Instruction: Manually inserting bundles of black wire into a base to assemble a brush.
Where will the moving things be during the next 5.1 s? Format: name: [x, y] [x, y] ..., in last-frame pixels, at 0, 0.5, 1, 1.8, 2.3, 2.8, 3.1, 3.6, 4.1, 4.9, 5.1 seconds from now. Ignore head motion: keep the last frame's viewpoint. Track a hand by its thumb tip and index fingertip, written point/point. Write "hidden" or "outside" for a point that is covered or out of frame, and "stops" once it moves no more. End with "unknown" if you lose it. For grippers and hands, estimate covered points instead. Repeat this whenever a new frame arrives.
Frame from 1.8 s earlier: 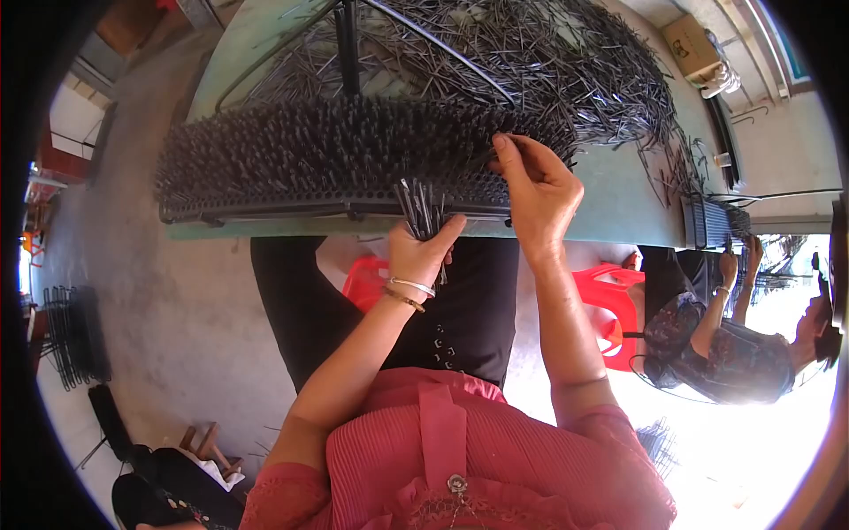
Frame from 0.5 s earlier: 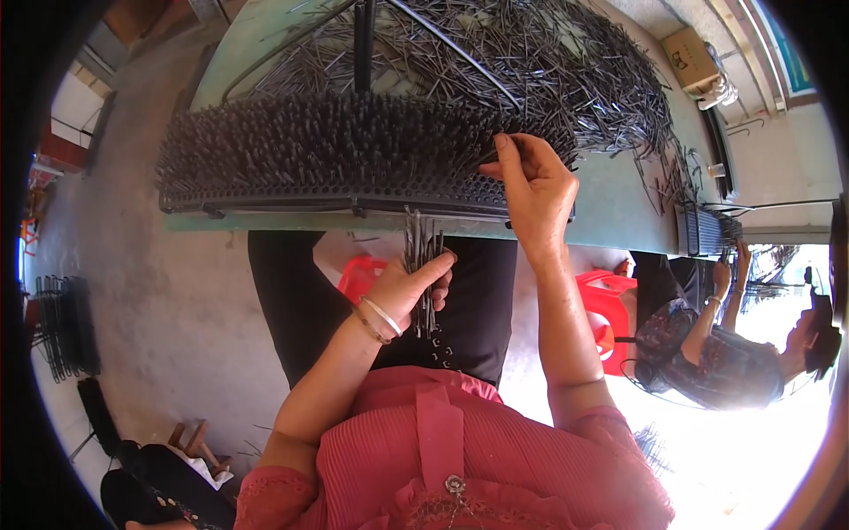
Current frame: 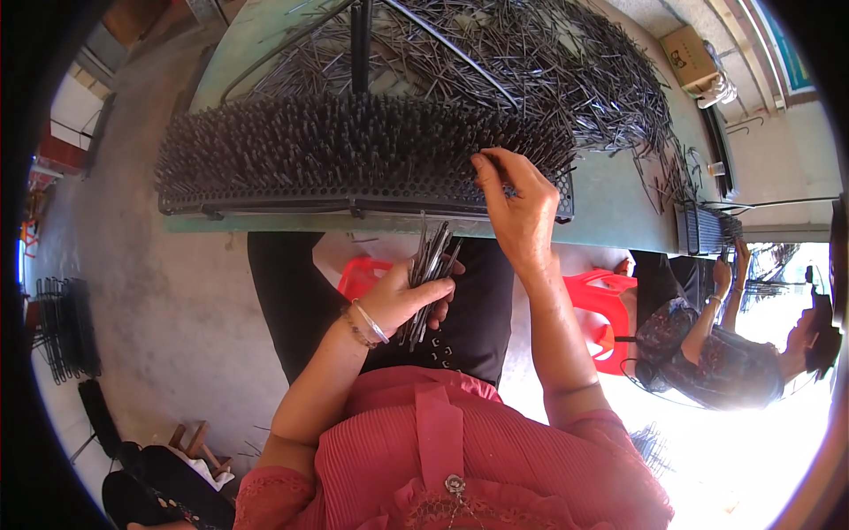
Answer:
bundle of black wires: [428, 272] [430, 270] [430, 270] [438, 269] [433, 269] [430, 269] [429, 267] [432, 268] [421, 259] [412, 261] [412, 262]
left hand: [454, 283]/[460, 273] [452, 285]/[461, 271] [452, 285]/[464, 267] [455, 288]/[458, 280] [455, 286]/[460, 282] [451, 279]/[459, 276] [450, 276]/[456, 273] [453, 275]/[460, 268] [441, 264]/[455, 257] [432, 271]/[449, 259] [430, 270]/[446, 262]
right hand: [482, 163]/[487, 152] [473, 161]/[479, 145] [480, 165]/[485, 149] [539, 149]/[528, 149] [505, 143]/[506, 136] [504, 146]/[506, 141] [497, 156]/[499, 148] [497, 160]/[500, 146] [448, 226]/[448, 222] [451, 146]/[450, 129] [451, 145]/[450, 129]

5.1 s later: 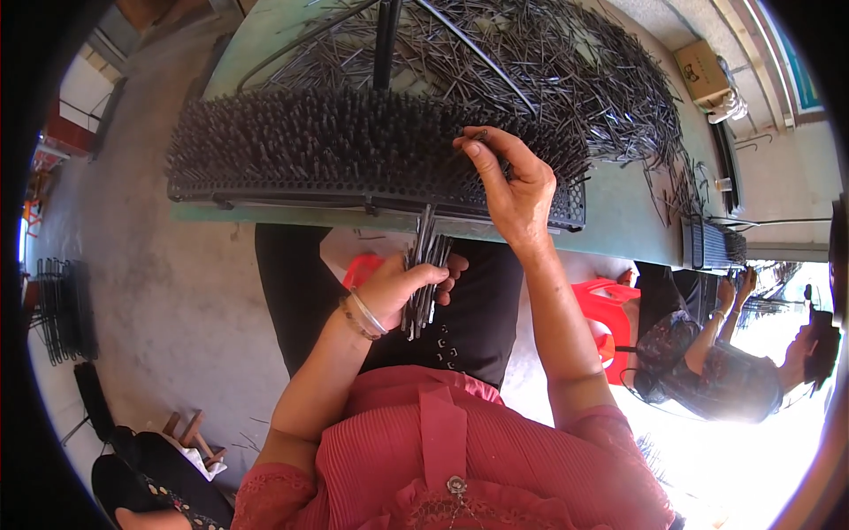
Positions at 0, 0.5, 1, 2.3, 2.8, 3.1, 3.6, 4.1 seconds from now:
left hand: [442, 272]/[458, 264] [438, 271]/[455, 264] [438, 274]/[455, 265] [445, 269]/[458, 262] [437, 248]/[452, 247] [441, 251]/[457, 249] [439, 254]/[454, 253] [439, 256]/[457, 256]
right hand: [472, 148]/[471, 132] [464, 159]/[468, 141] [450, 170]/[449, 146] [449, 231]/[442, 240] [487, 190]/[474, 193] [515, 148]/[515, 139] [494, 157]/[501, 143] [485, 159]/[484, 142]

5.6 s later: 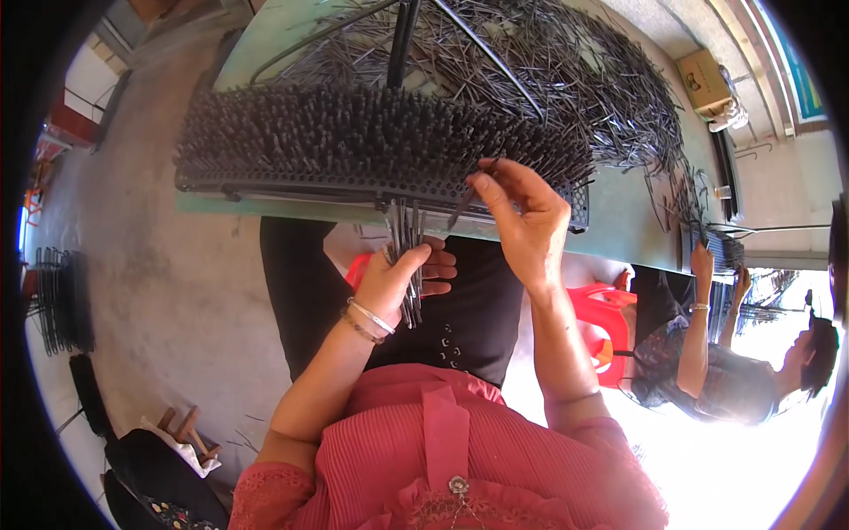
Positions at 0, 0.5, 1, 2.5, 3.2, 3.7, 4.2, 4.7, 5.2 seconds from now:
bundle of black wires: [406, 252] [414, 256] [419, 258] [419, 260] [421, 260] [435, 261] [455, 254] [446, 259] [443, 262]
left hand: [425, 245]/[439, 244] [431, 254]/[445, 254] [437, 260]/[452, 257] [437, 259]/[452, 256] [436, 257]/[455, 257] [453, 263]/[475, 260] [475, 251]/[488, 245] [464, 257]/[475, 254] [460, 261]/[470, 256]
right hand: [480, 183]/[481, 168] [465, 153]/[472, 134] [463, 164]/[470, 148] [451, 181]/[443, 160] [456, 175]/[440, 151] [462, 228]/[459, 231] [534, 166]/[535, 153] [518, 167]/[521, 153] [511, 175]/[518, 153]

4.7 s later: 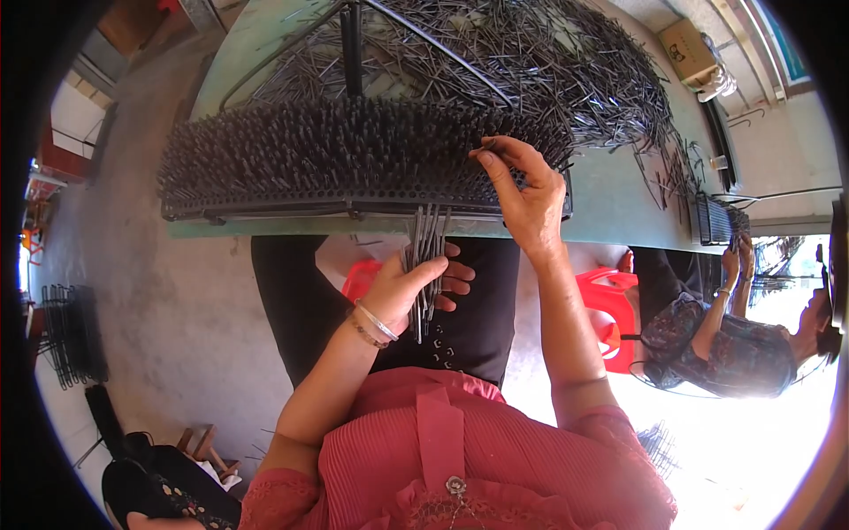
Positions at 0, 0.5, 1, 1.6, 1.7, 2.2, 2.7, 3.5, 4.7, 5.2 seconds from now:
right hand: [485, 159]/[487, 144] [480, 168]/[484, 144] [471, 173]/[466, 154] [474, 172]/[467, 147] [477, 176]/[474, 152] [470, 189]/[464, 185] [454, 154]/[459, 140] [449, 202]/[445, 191] [483, 154]/[482, 144] [480, 146]/[485, 133]

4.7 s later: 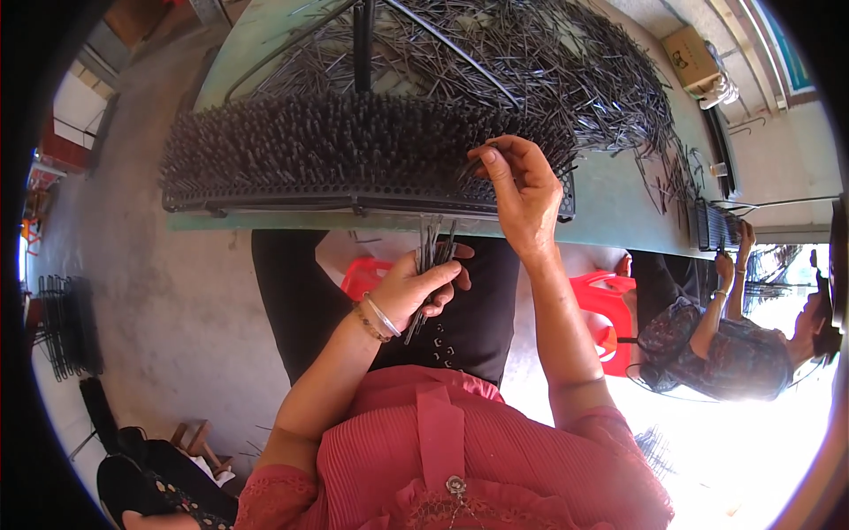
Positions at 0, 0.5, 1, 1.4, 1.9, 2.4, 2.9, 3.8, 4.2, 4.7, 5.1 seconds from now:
bundle of black wires: [432, 268] [434, 268] [434, 268] [435, 267] [437, 271] [436, 270] [437, 270] [440, 272] [450, 262] [503, 264] [491, 242]
left hand: [456, 264]/[468, 255] [456, 267]/[468, 257] [455, 266]/[469, 257] [458, 267]/[469, 257] [458, 270]/[471, 261] [457, 271]/[469, 259] [455, 273]/[470, 267] [461, 287]/[467, 282] [467, 278]/[476, 278] [517, 289]/[520, 289] [512, 245]/[520, 252]
right hand: [489, 153]/[489, 143] [487, 145]/[492, 132] [485, 157]/[490, 131] [464, 178]/[463, 157] [454, 173]/[453, 152] [455, 164]/[458, 152] [463, 159]/[457, 140] [461, 177]/[447, 158] [473, 197]/[479, 169] [514, 231]/[511, 224] [555, 153]/[565, 139]

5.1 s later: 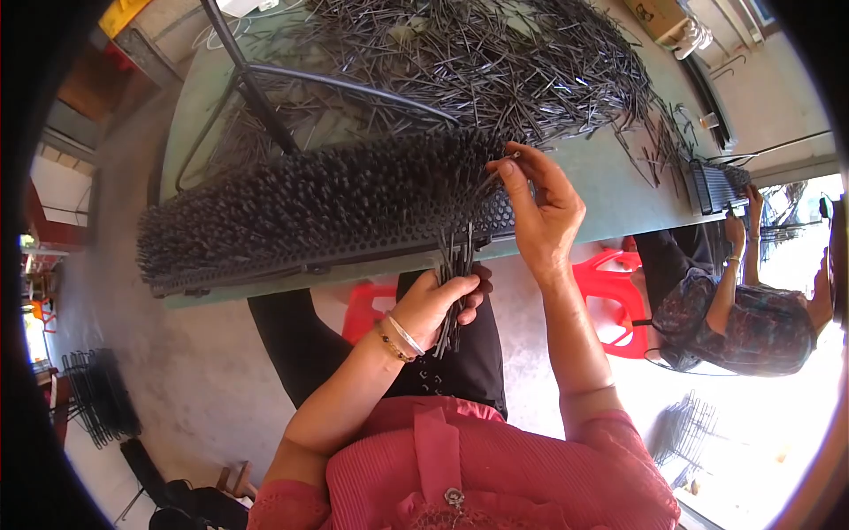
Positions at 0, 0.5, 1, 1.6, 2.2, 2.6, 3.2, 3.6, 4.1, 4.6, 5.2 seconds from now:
bundle of black wires: [454, 276] [440, 288] [439, 296] [434, 292] [437, 286] [439, 290] [438, 293] [439, 297] [443, 298] [431, 297] [446, 300]
left hand: [475, 275]/[488, 278] [460, 283]/[474, 281] [456, 294]/[469, 290] [447, 285]/[464, 281] [456, 269]/[474, 270] [460, 279]/[475, 282] [459, 282]/[472, 284] [462, 290]/[477, 288] [464, 292]/[477, 287] [456, 296]/[465, 291] [469, 309]/[475, 308]
right hand: [501, 167]/[510, 148] [494, 171]/[506, 156] [477, 185]/[485, 175] [479, 191]/[497, 179] [522, 179]/[520, 175] [512, 167]/[512, 156] [510, 175]/[507, 165] [498, 184]/[495, 172] [506, 178]/[510, 148] [449, 194]/[452, 160] [441, 270]/[437, 264]

